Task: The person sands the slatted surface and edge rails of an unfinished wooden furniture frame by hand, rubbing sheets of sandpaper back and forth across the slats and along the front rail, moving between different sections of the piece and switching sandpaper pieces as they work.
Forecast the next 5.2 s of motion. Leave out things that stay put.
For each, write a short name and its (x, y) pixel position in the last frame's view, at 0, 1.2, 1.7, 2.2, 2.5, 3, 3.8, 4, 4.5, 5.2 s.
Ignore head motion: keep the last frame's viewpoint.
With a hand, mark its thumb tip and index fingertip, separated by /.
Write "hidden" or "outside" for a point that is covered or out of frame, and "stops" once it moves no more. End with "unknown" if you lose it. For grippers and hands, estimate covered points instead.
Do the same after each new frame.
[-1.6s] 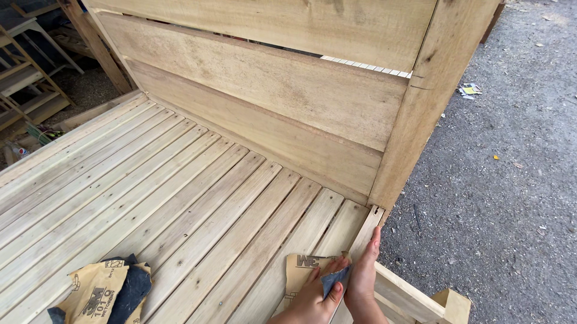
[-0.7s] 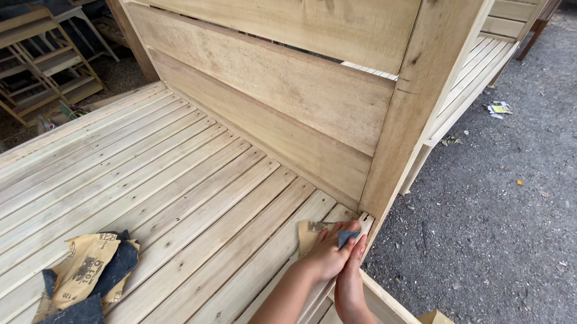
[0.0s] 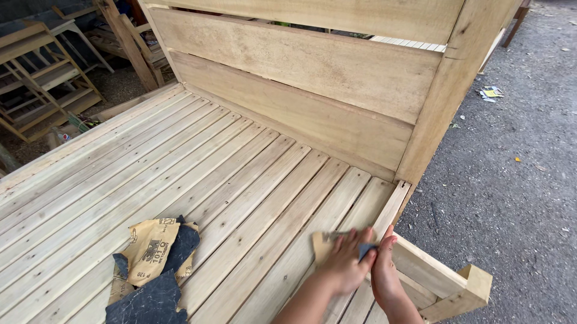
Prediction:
folded tan and dark blue sandpaper sheet: (341, 249) (313, 299) (374, 206) (315, 291) (352, 238) (322, 269) (330, 252) (319, 268) (362, 205) (335, 243)
left hand: (372, 251)/(365, 228) (346, 305)/(344, 273) (408, 203)/(399, 186) (357, 313)/(354, 270) (393, 245)/(385, 216) (348, 285)/(353, 262) (351, 275)/(359, 260) (339, 292)/(352, 275) (387, 218)/(391, 202) (355, 261)/(347, 264)
right hand: (396, 235)/(389, 225) (365, 287)/(371, 254) (417, 279)/(374, 258) (418, 257)/(380, 242) (430, 264)/(378, 244) (410, 241)/(392, 235) (393, 228)/(403, 220) (396, 229)/(404, 221) (400, 229)/(409, 221) (386, 242)/(395, 231)

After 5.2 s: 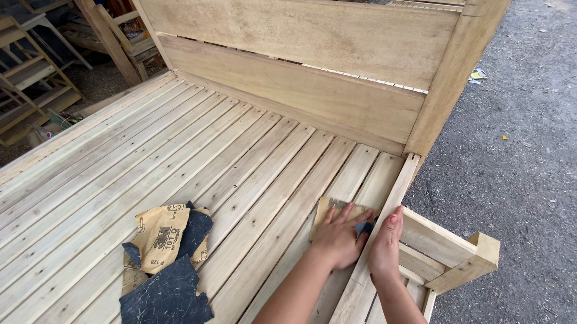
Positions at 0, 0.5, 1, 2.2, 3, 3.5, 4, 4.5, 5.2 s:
folded tan and dark blue sandpaper sheet: (343, 221) (328, 246) (365, 189) (325, 255) (325, 252) (372, 180) (327, 255) (371, 181) (364, 191)
left hand: (365, 236)/(355, 241) (351, 271)/(361, 249) (390, 201)/(390, 181) (349, 282)/(354, 254) (347, 277)/(355, 248) (397, 188)/(396, 169) (346, 276)/(348, 242) (396, 187)/(390, 172) (390, 202)/(390, 190)
right hand: (394, 216)/(400, 206) (393, 224)/(399, 215) (396, 227)/(403, 215) (390, 218)/(401, 208) (393, 216)/(402, 206) (397, 227)/(405, 215) (395, 220)/(404, 211) (397, 225)/(405, 214) (399, 226)/(404, 214)

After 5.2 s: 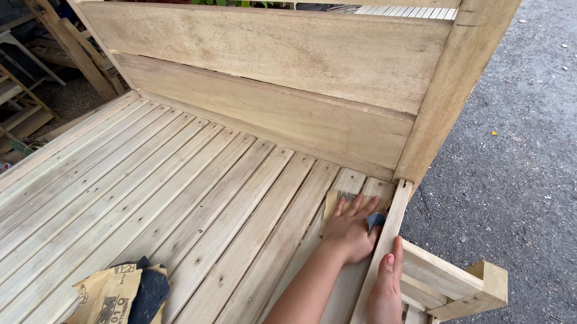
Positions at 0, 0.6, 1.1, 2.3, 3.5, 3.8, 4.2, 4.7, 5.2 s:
folded tan and dark blue sandpaper sheet: (352, 214) (309, 307) (358, 211) (330, 298) (333, 209) (331, 215) (293, 269) (281, 196) (229, 246)
left hand: (381, 227)/(381, 210) outside/(346, 290) (387, 212)/(382, 204) (349, 313)/(354, 280) (357, 219)/(357, 198) (353, 225)/(350, 203) (316, 274)/(310, 243) (305, 192)/(292, 177) (250, 231)/(232, 219)
right hand: (393, 255)/(397, 237) (396, 250)/(396, 232) (398, 253)/(393, 233) (386, 244)/(393, 227) (344, 248)/(371, 220) (345, 240)/(370, 217) (339, 237)/(363, 215) (311, 254)/(316, 217) (297, 261)/(291, 228)

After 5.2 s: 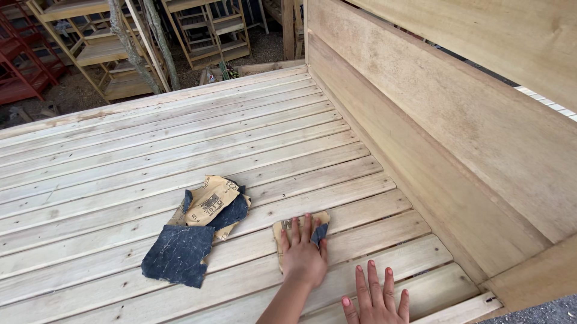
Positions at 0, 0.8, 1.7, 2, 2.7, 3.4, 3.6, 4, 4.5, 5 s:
folded tan and dark blue sandpaper sheet: (301, 238) (319, 242) (316, 244) (311, 235) (312, 230) (312, 223) (298, 193) (323, 257) (314, 247) (299, 202)
left hand: (324, 241)/(317, 219) (324, 270)/(328, 260) (273, 242)/(259, 224) stops
right hand: (345, 296)/(359, 265) (326, 273)/(313, 233) (298, 275)/(293, 241) (294, 263)/(286, 233) (293, 253)/(288, 223) (294, 250)/(293, 221) (274, 213)/(277, 190) (304, 283)/(297, 252) (296, 281)/(292, 246) (275, 223)/(278, 199)

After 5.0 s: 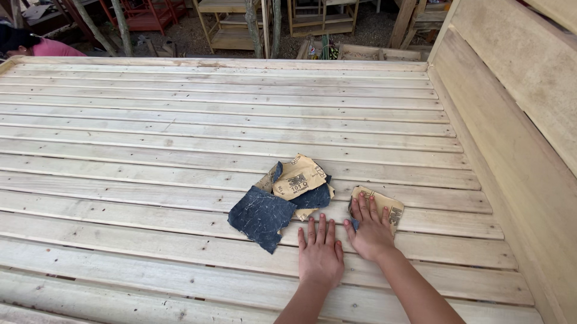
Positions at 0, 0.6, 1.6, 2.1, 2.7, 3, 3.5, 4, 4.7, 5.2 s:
folded tan and dark blue sandpaper sheet: (375, 212) (376, 225) (386, 292) (377, 211) (378, 221) (380, 253) (375, 207) (380, 282) (385, 291) (380, 223)
right hand: (344, 223)/(353, 200) (346, 236)/(355, 212) (355, 308)/(359, 271) (346, 221)/(356, 197) (352, 232)/(358, 209) (353, 271)/(360, 240) (345, 216)/(356, 193) (348, 302)/(355, 266) (355, 314)/(360, 279) (352, 236)/(359, 212)

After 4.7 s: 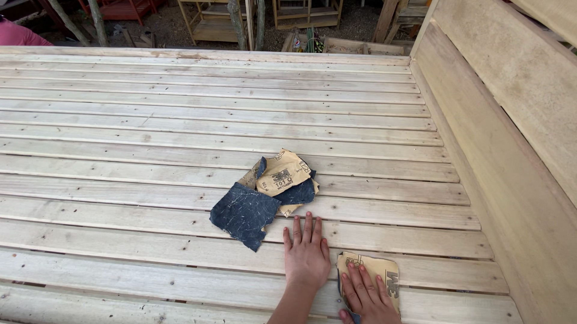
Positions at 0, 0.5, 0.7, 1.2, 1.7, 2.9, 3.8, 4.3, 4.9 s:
folded tan and dark blue sandpaper sheet: (368, 283) (363, 217) (384, 281) (374, 205) (389, 255) (386, 249) (398, 277) (383, 203) (398, 255)
left hand: (324, 240)/(316, 216) (323, 239)/(315, 217) (326, 239)/(313, 217) (328, 242)/(316, 219) (333, 242)/(316, 219) (346, 243)/(331, 219) (347, 242)/(334, 218) (345, 248)/(332, 223) (352, 248)/(336, 222)
right hand: (339, 307)/(344, 272) (337, 230)/(343, 206) (352, 298)/(357, 265) (345, 216)/(353, 194) (360, 273)/(367, 241) (359, 267)/(365, 238) (368, 299)/(371, 264) (353, 209)/(361, 189) (367, 267)/(371, 236)

